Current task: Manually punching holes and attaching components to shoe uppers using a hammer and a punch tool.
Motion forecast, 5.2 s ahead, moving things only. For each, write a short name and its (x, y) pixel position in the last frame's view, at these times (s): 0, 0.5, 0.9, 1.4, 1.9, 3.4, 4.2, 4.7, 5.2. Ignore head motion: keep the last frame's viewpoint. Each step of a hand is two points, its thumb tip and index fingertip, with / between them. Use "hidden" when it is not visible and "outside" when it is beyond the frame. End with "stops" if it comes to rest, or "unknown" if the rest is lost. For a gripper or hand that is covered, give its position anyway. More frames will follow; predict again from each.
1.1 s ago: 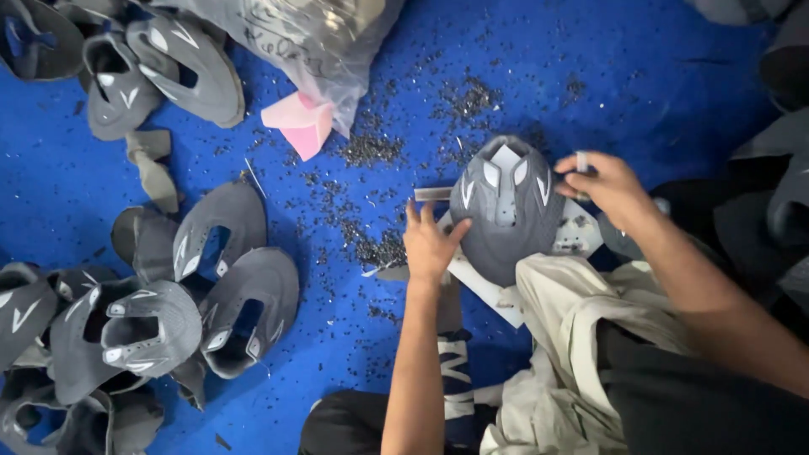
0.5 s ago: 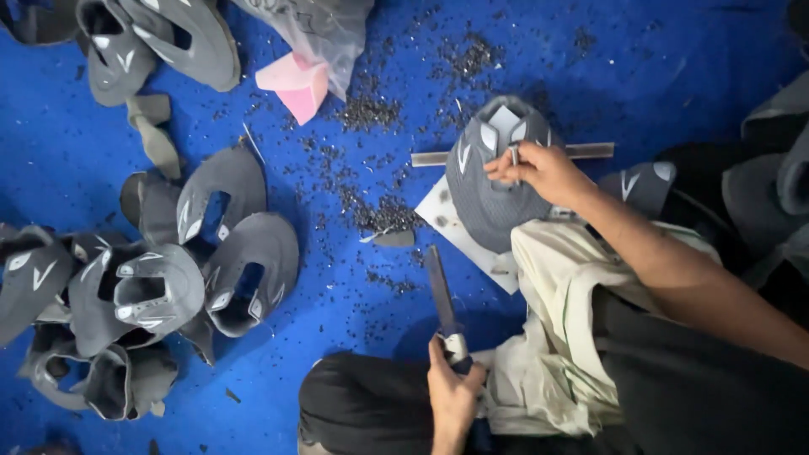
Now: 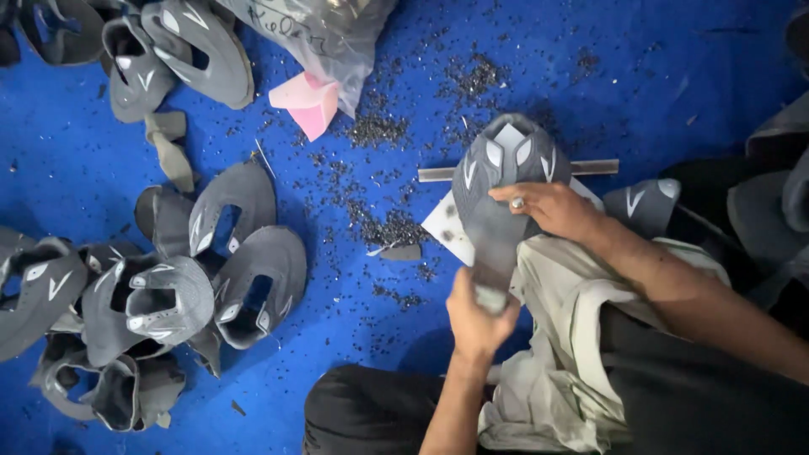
flat metal bar hammer with wrapped handle: (494, 259) (367, 385) (480, 240) (488, 234) (494, 220) (461, 241) (371, 375) (372, 355) (402, 230)
small metal hole punch: (517, 203) (519, 158) (541, 138) (526, 159) (522, 149) (491, 170) (496, 145) (497, 137) (506, 113)
left hand: (506, 300)/(481, 284) (496, 320)/(460, 314) (503, 293)/(480, 283) (509, 285)/(482, 271) (508, 276)/(480, 262) (483, 294)/(461, 285) (475, 296)/(438, 295) (474, 288)/(440, 285) (473, 276)/(437, 268)
right hand: (516, 199)/(504, 191) (513, 171)/(507, 176) (527, 147)/(518, 152) (521, 156)/(511, 154) (527, 146)/(515, 144) (490, 175)/(481, 172) (488, 151)/(485, 152) (489, 136)/(482, 141) (498, 108)/(493, 117)

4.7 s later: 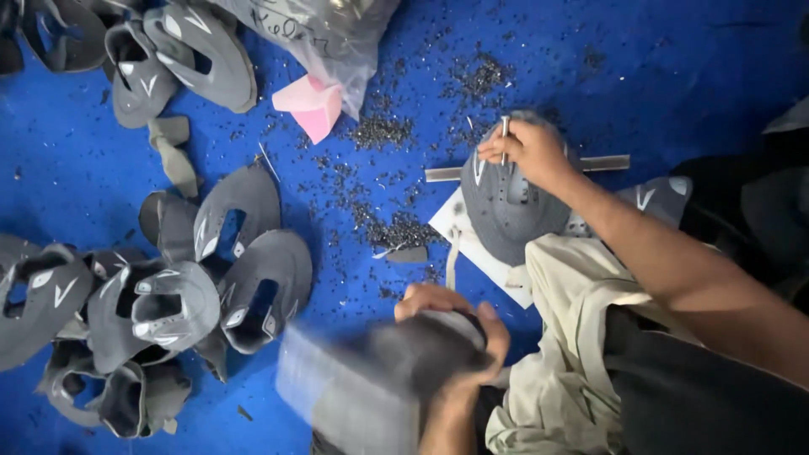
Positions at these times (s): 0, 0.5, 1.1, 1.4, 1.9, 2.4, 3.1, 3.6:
flat metal bar hammer with wrapped handle: (386, 367) (413, 237) (471, 357) (472, 323) stops
small metal hole punch: (504, 139) (514, 114) (599, 110) (582, 127) outside (662, 42) (567, 55) hidden
gray shoe upper with white markings: (516, 187) (519, 187) (519, 187) (521, 171) outside hidden hidden hidden
gray shoe upper with white markings: hidden hidden hidden hidden hidden (593, 29) (515, 69) (516, 177)
left hand: (487, 294)/(452, 292) (485, 282)/(448, 274) (477, 369)/(438, 353) (489, 168)/(460, 165) (440, 285)/(442, 266) (557, 238)/(503, 180) (477, 84)/(486, 53) (500, 249)/(517, 208)
right hand: (497, 138)/(490, 143) (505, 110)/(501, 118) (589, 102)/(576, 101) (562, 133)/(562, 121) outside (631, 28)/(668, 47) (545, 92)/(536, 38) (570, 235)/(537, 194)

